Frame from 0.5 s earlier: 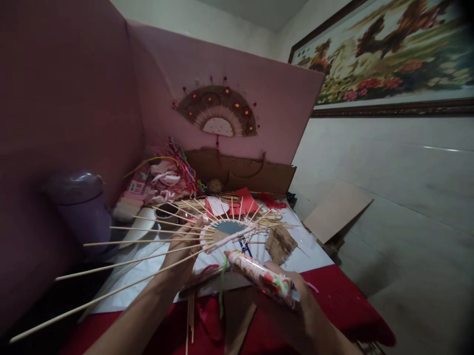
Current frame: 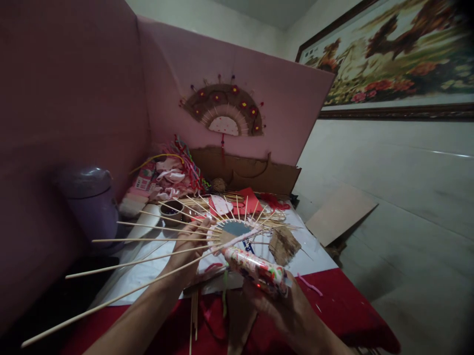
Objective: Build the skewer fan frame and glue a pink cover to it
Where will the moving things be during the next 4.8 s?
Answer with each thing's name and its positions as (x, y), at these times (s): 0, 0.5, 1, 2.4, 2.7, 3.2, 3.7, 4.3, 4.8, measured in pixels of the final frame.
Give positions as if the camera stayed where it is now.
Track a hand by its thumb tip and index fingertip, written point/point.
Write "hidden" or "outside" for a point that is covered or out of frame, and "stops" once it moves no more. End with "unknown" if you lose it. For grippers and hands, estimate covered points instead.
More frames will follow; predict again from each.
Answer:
floral-patterned hot glue gun: (258, 270) (259, 269) (260, 269) (256, 273) (256, 274) (255, 275) (256, 274) (311, 241) (294, 257)
left hand: (216, 224)/(216, 227) (213, 220)/(216, 228) (215, 223)/(215, 224) (215, 225)/(214, 223) (213, 221)/(216, 223) (212, 221)/(215, 225) (213, 221)/(215, 226) (213, 223)/(211, 221) (210, 221)/(208, 214)

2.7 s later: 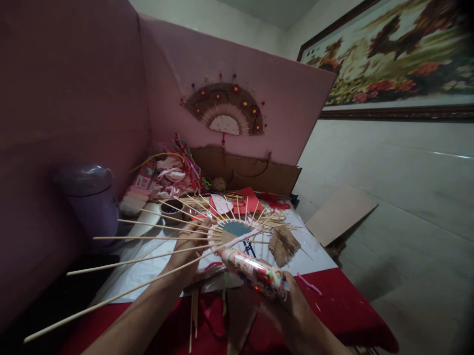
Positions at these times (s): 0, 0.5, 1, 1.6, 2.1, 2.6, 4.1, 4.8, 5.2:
skewer fan frame with semicircular cardboard hub: (228, 229) (228, 228) (228, 229) (227, 227) (223, 221) (221, 220) stops
floral-patterned hot glue gun: (256, 273) (256, 275) (257, 273) (311, 241) (294, 257) (285, 260) stops
left hand: (214, 220)/(216, 223) (213, 220)/(215, 224) (213, 220)/(216, 225) (214, 222)/(211, 220) (210, 220)/(208, 213) (208, 216)/(208, 213) (207, 222)/(203, 209) stops

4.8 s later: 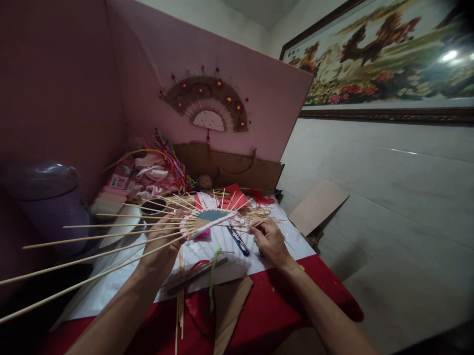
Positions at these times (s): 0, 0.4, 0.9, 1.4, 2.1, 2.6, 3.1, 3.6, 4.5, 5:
single bamboo skewer: (261, 225) (263, 218) (260, 217) (262, 212) (262, 209) (275, 228) (255, 260) (249, 267) (249, 258) (256, 252)
left hand: (189, 217)/(185, 205) (188, 219)/(184, 206) (189, 219)/(186, 212) (188, 218)/(186, 214) (189, 221)/(183, 210) (192, 219)/(187, 218) (193, 216)/(194, 217) stops
right hand: (252, 226)/(250, 231) (260, 215)/(260, 221) (261, 212)/(259, 217) (259, 212)/(259, 220) (259, 209)/(259, 218) (257, 236)/(257, 234) (231, 258)/(232, 255) (228, 262)/(224, 260) (228, 257)/(228, 258) (240, 248)/(238, 249)

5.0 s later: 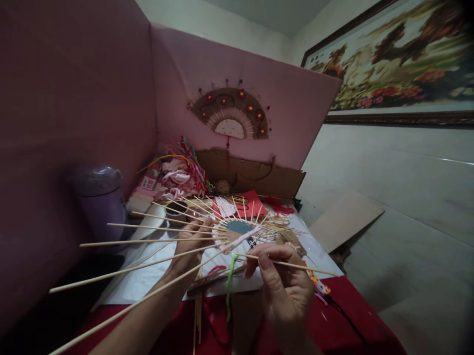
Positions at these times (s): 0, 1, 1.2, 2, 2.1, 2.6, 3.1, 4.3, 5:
skewer fan frame with semicircular cardboard hub: (232, 228) (232, 228) (231, 227) (227, 222) (228, 223) (237, 226) (259, 205) (255, 212) (254, 212)
single bamboo skewer: (281, 263) (281, 258) (327, 255) (283, 227) hidden hidden hidden hidden hidden
left hand: (214, 220)/(216, 223) (215, 221)/(216, 223) (214, 220)/(216, 222) (212, 220)/(211, 218) (212, 220)/(211, 219) (217, 221)/(221, 219) (226, 231)/(223, 226) (222, 226)/(221, 231) (223, 226)/(222, 230)
right hand: (265, 257)/(263, 258) (266, 255)/(266, 256) (305, 246)/(305, 244) (268, 233)/(258, 228) (261, 233)/(252, 238) (240, 227)/(239, 236) (261, 212)/(260, 221) (256, 217)/(255, 225) (252, 221)/(250, 228)

